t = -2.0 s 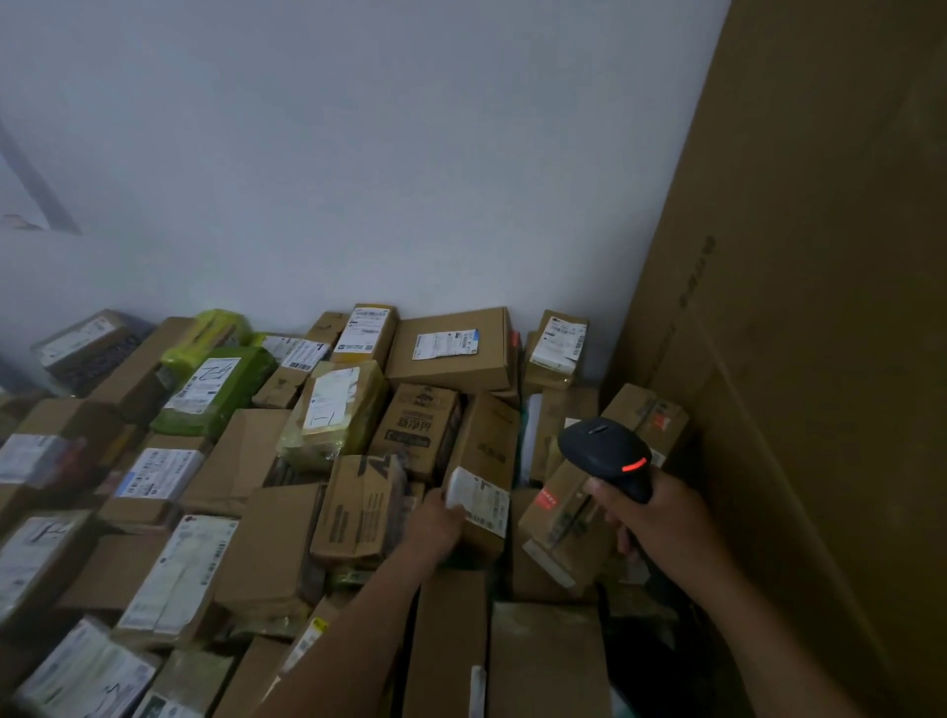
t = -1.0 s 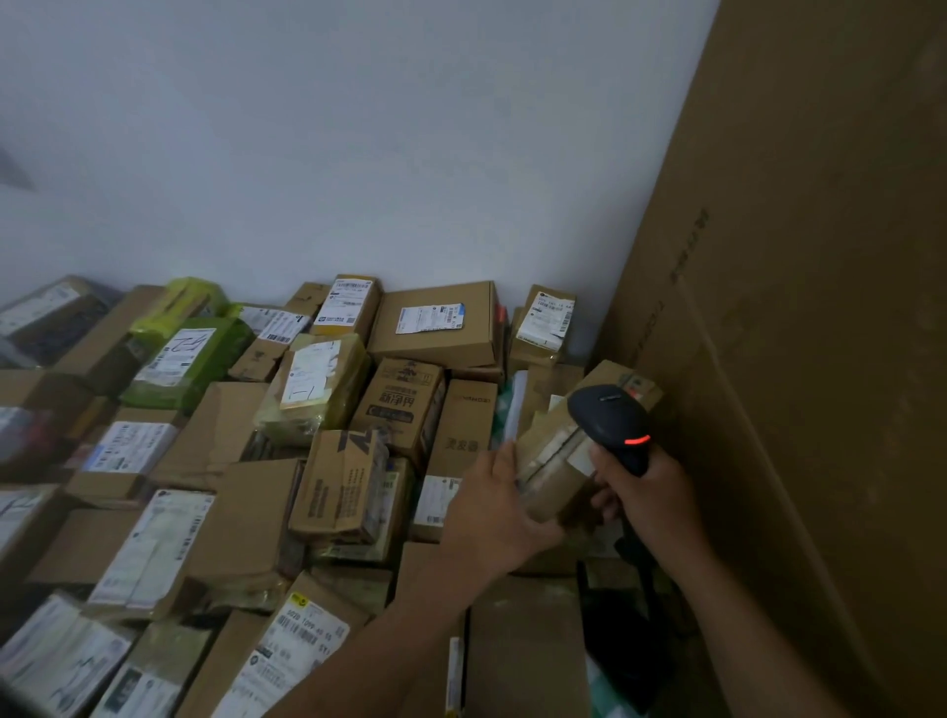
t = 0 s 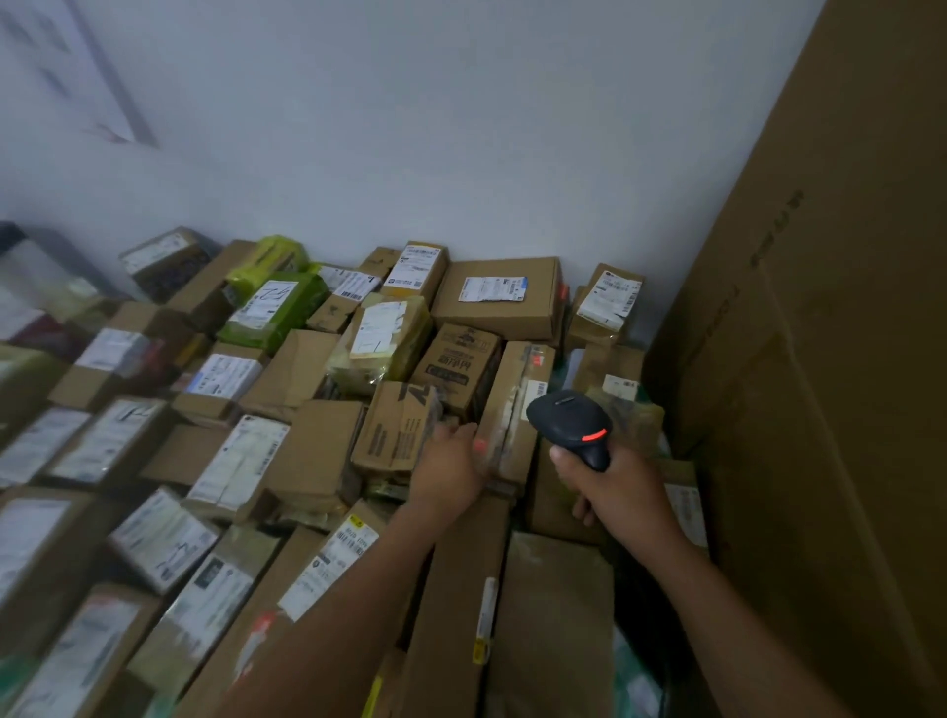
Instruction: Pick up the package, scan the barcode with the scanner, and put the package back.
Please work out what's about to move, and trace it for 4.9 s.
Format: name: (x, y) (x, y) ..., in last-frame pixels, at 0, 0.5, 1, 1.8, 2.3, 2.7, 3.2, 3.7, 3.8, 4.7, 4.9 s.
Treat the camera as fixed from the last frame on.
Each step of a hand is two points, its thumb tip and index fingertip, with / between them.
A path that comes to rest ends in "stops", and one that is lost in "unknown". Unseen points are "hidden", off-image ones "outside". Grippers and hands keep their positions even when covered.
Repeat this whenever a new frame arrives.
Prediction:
black barcode scanner: (570, 422) (439, 529) (368, 637) (354, 701) outside outside (565, 629) (630, 621) (637, 616) outside outside
small box with yellow-cornered white label: (334, 563) (336, 590) (236, 654) (175, 644) (196, 658) (250, 651) (479, 638) (566, 637) (567, 634) (576, 632) (576, 632)
left hand: (486, 449)/(471, 424) (369, 619)/(310, 540) (311, 697)/(286, 579) (195, 642)/(170, 572) (198, 660)/(172, 581) (235, 659)/(212, 587) (454, 630)/(450, 616) (538, 655)/(534, 622) (535, 659)/(529, 612) outside/(299, 668) outside/(265, 709)
right hand: (553, 450)/(564, 466) (422, 560)/(442, 589) (328, 676)/(342, 669) outside outside outside (537, 670)/outside (606, 658)/(609, 658) (610, 649)/(616, 655) outside outside

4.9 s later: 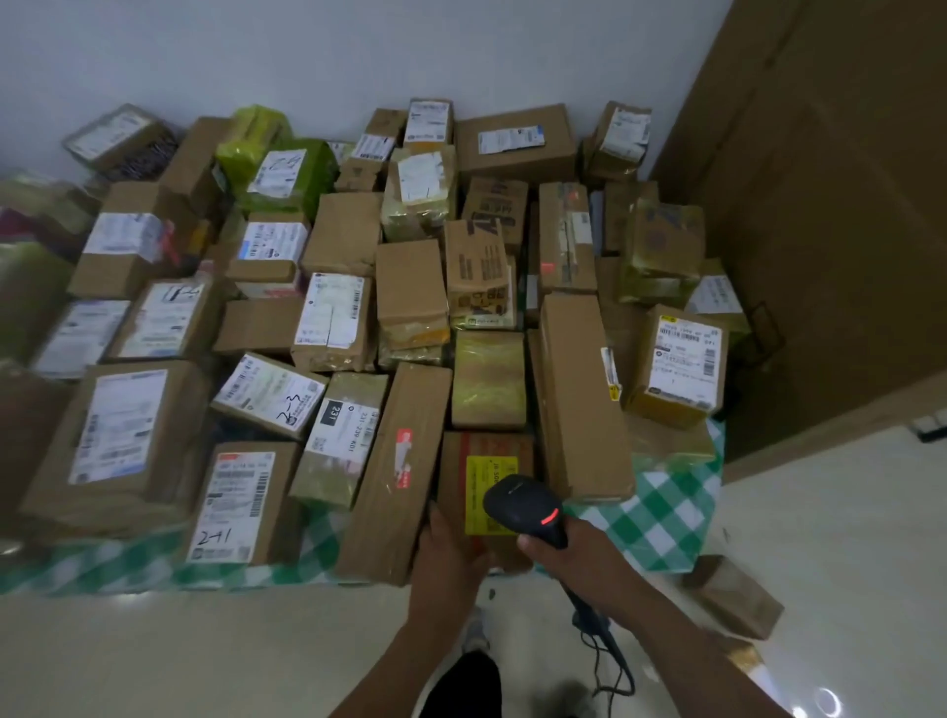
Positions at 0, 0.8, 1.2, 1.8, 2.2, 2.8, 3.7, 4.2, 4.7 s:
black barcode scanner: (524, 506) (544, 572) (585, 602) (611, 606) (642, 549) (618, 490) (612, 398) (632, 328) (640, 314)
box with yellow label and red tape: (487, 496) (471, 554) (403, 551) (431, 548) (495, 555) (497, 512) stops
box wrapped in yellow tape: (490, 379) (490, 379) (490, 379) (490, 379) (490, 379) (490, 379) (499, 373) (486, 357) (520, 339)
left hand: (496, 554)/(426, 496) (409, 578)/(385, 545) (330, 577)/(295, 552) (359, 566)/(323, 548) (448, 561)/(411, 545) (473, 553)/(457, 552) (550, 417)/(454, 379) (515, 403)/(420, 354) (523, 405)/(468, 340)
right hand: (515, 539)/(530, 547) (547, 627)/(543, 604) (590, 650)/(593, 637) (618, 655)/(617, 634) (641, 593)/(666, 611) (608, 526)/(629, 532) (596, 423)/(619, 450) (628, 356)/(608, 378) (642, 353)/(610, 345)

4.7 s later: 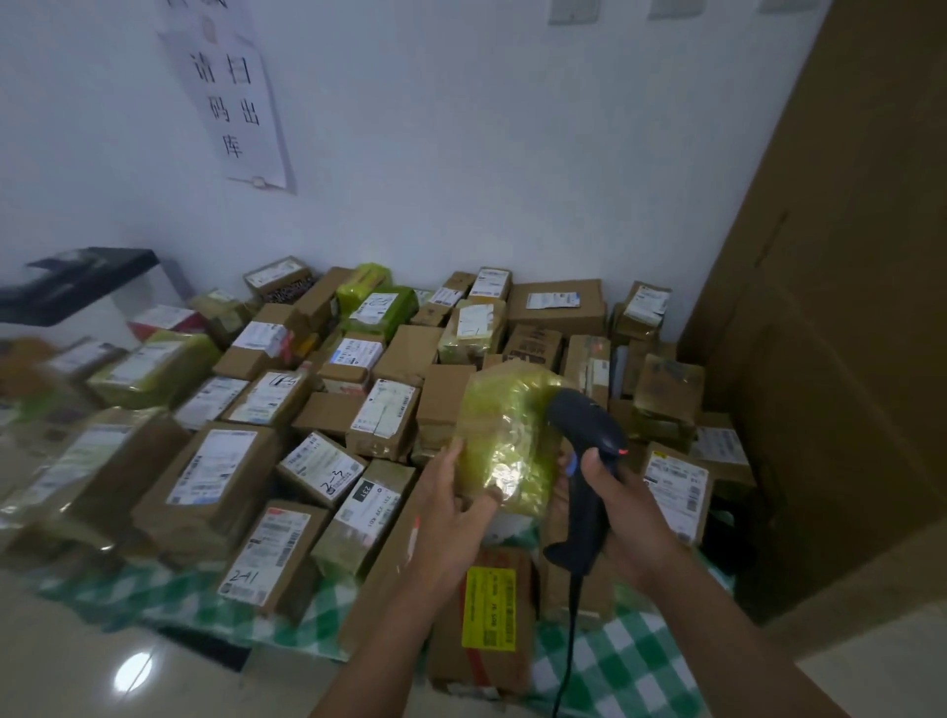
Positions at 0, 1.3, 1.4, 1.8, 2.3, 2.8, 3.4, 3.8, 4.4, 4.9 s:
black barcode scanner: (587, 426) (594, 452) (589, 451) (576, 441) (567, 418) (595, 441) (639, 479) (631, 460) (603, 380) (615, 375)
box wrapped in yellow tape: (509, 440) (438, 453) (439, 452) (442, 449) (489, 429) (492, 469) (501, 473) (510, 489) stops
small brown box with dark logo: (504, 388) (504, 388) (504, 388) (504, 388) (504, 388) (504, 388) (504, 388) (504, 388) (506, 380) (525, 371)
left hand: (498, 486)/(467, 432) (440, 502)/(400, 460) (441, 504)/(401, 459) (443, 495)/(404, 457) (479, 460)/(461, 445) (491, 492)/(464, 458) (530, 517)/(483, 470) (516, 514)/(491, 490) (536, 398)/(493, 368) (541, 390)/(489, 358)
right hand: (584, 454)/(568, 448) (598, 456)/(579, 495) (592, 456)/(579, 507) (579, 450)/(564, 483) (567, 442)/(550, 431) (580, 454)/(569, 473) (620, 500)/(624, 519) (615, 480)/(625, 508) (588, 395)/(597, 425) (600, 390)/(604, 414)

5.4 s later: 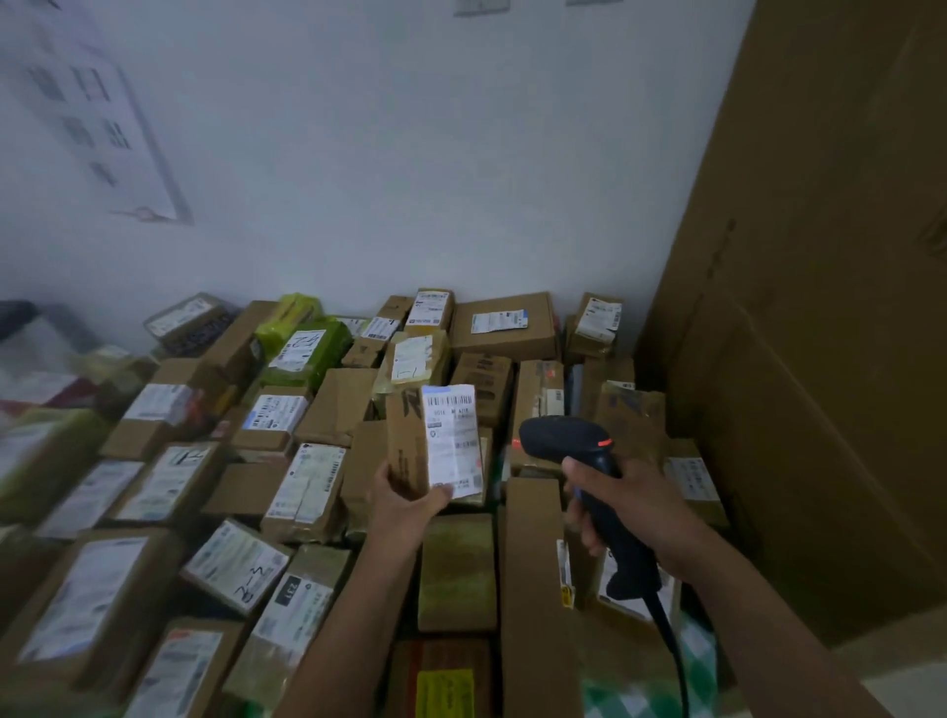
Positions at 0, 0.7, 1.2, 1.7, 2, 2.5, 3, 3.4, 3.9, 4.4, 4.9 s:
black barcode scanner: (568, 443) (561, 441) (619, 399) (594, 409) (562, 421) (547, 427) (574, 417) (587, 426) (589, 428) (583, 433) (623, 427)
small brown box with dark logo: (434, 441) (426, 454) (506, 412) (544, 401) (539, 405) (539, 405) (539, 405) (539, 405) (539, 405) (539, 405) (548, 403)
taped box marked 3-3: (466, 474) (466, 474) (466, 474) (466, 474) (462, 462) (461, 453) (457, 426) (459, 430) (461, 446) (467, 456) (465, 460)
left hand: (448, 485)/(393, 457) (446, 501)/(379, 466) (518, 438)/(457, 409) (541, 429)/(493, 395) (491, 481)/(433, 452) (496, 485)/(415, 452) (502, 486)/(416, 437) (505, 495)/(422, 438) (501, 479)/(414, 450) (504, 481)/(428, 464) (580, 436)/(513, 391)
right hand: (562, 464)/(563, 490) (555, 458)/(561, 496) (602, 416)/(601, 443) (579, 424)/(580, 443) (548, 438)/(556, 462) (535, 444)/(545, 471) (563, 427)/(565, 464) (576, 435)/(577, 477) (576, 437)/(581, 475) (569, 443)/(574, 477) (606, 438)/(609, 468)

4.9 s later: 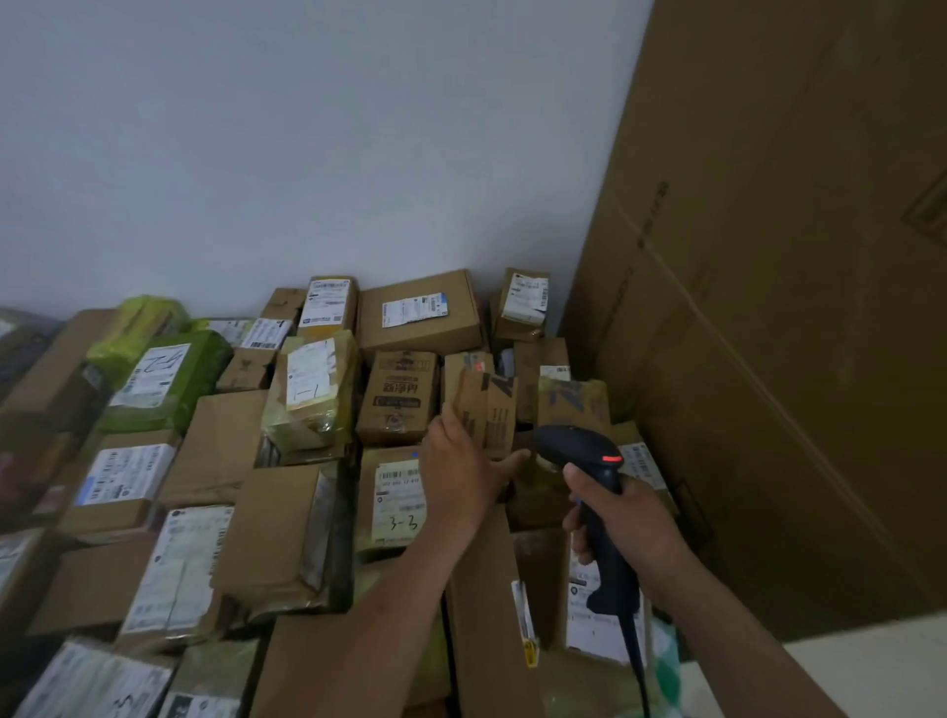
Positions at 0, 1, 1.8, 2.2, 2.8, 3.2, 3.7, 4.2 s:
black barcode scanner: (579, 452) (640, 504) (717, 558) (542, 559) (476, 410) (482, 334) (493, 345) (528, 313)
small box with yellow-cornered white label: (602, 607) (602, 607) (556, 559) (391, 608) (401, 600) stops
small brown box with dark logo: (484, 415) (387, 496) (392, 496) (392, 496) (389, 482) (395, 504) stops
brown box with black printed text: (400, 395) (400, 395) (400, 395) (400, 395) (400, 395) (401, 385) (405, 378) (401, 340)
left hand: (524, 451)/(442, 405) (489, 522)/(432, 474) (628, 622)/(497, 564) (445, 654)/(333, 620) (403, 498)/(357, 455) (416, 408)/(364, 376) (439, 408)/(367, 375) (405, 368)/(341, 338)
right hand: (561, 469)/(566, 501) (620, 526)/(623, 564) (692, 580)/(712, 647) (521, 589)/(551, 657) (460, 434)/(480, 477) (468, 350)/(479, 379) (481, 357)/(487, 382) (517, 326)/(510, 351)

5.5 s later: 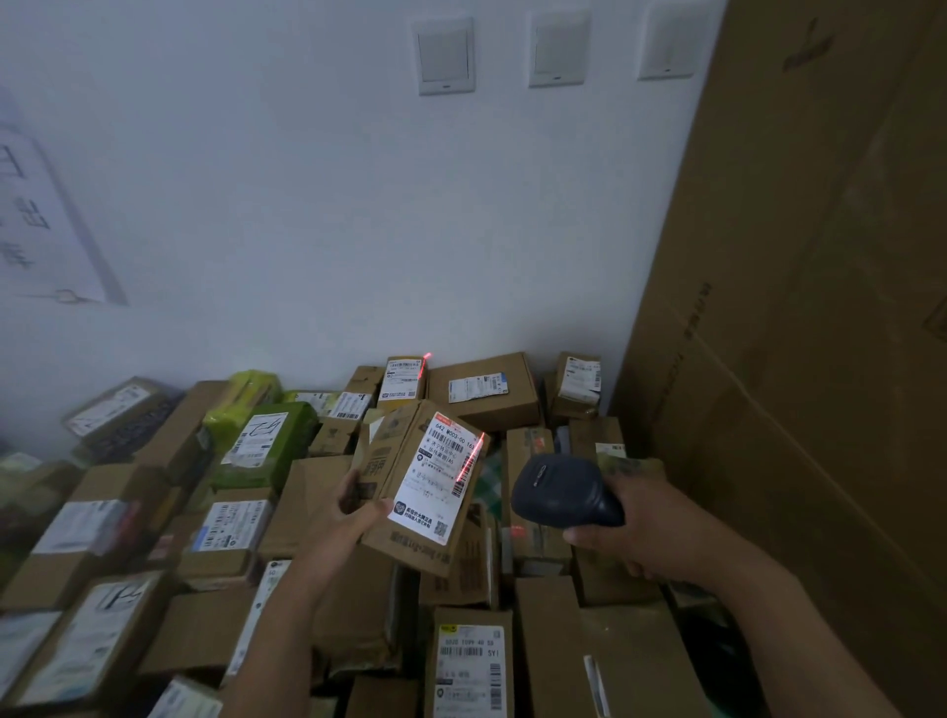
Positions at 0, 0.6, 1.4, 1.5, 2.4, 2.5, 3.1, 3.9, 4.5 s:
black barcode scanner: (565, 493) (584, 435) (582, 419) (584, 416) (610, 396) (609, 396) (602, 401) (653, 396) (561, 472)
brown box with black printed text: (422, 483) (460, 438) (478, 430) (478, 442) (502, 442) (502, 442) (502, 442) hidden hidden
wide flat cardboard box: (482, 392) (482, 392) (482, 392) (482, 392) (483, 390) (484, 389) (479, 382) (520, 435) (460, 518)
left hand: (393, 504)/(368, 469) (458, 448)/(422, 430) (500, 454)/(439, 428) (501, 468)/(441, 446) (512, 429)/(498, 377) (514, 427)/(500, 376) (490, 417)/(481, 381) (466, 475)/(460, 407) (402, 511)/(423, 499)
right hand: (563, 533)/(566, 507) (577, 461)/(588, 472) (574, 434)/(583, 453) (576, 430)/(586, 452) (603, 397)/(594, 421) (602, 396)/(594, 421) (596, 403)/(591, 427) (644, 401)/(617, 422) (552, 493)/(524, 509)

